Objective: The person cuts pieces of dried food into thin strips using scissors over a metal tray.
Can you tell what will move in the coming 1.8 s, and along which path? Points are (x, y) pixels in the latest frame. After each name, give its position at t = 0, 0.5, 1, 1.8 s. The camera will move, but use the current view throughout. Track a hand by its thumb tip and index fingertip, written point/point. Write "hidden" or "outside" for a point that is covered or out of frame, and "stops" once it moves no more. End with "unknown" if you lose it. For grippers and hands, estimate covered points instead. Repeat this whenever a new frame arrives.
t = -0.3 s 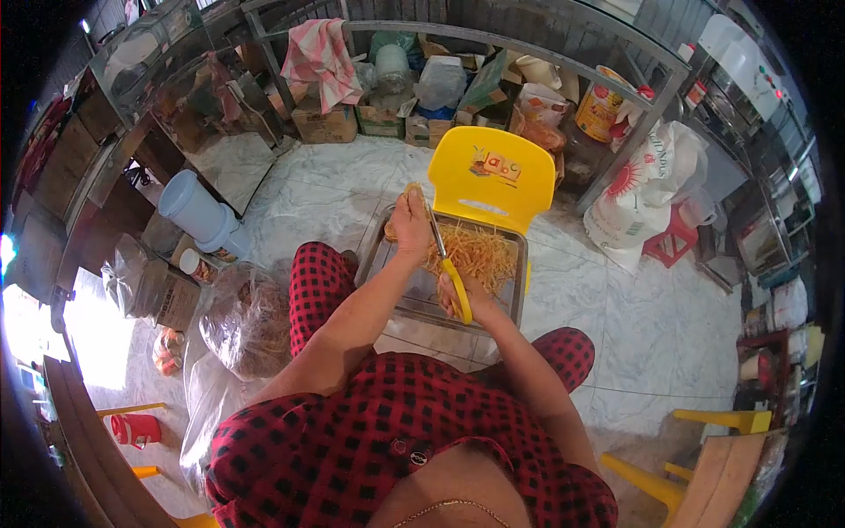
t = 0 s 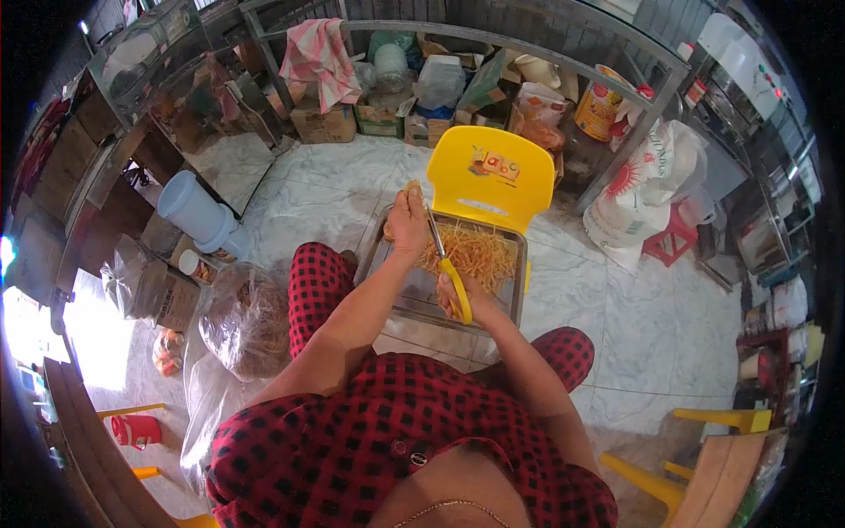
piece of dried food: (413, 191) (415, 194) (410, 196) (424, 209)
left hand: (415, 191)/(416, 196) (421, 192)/(418, 196) (412, 194)/(418, 197) (429, 205)/(432, 211)

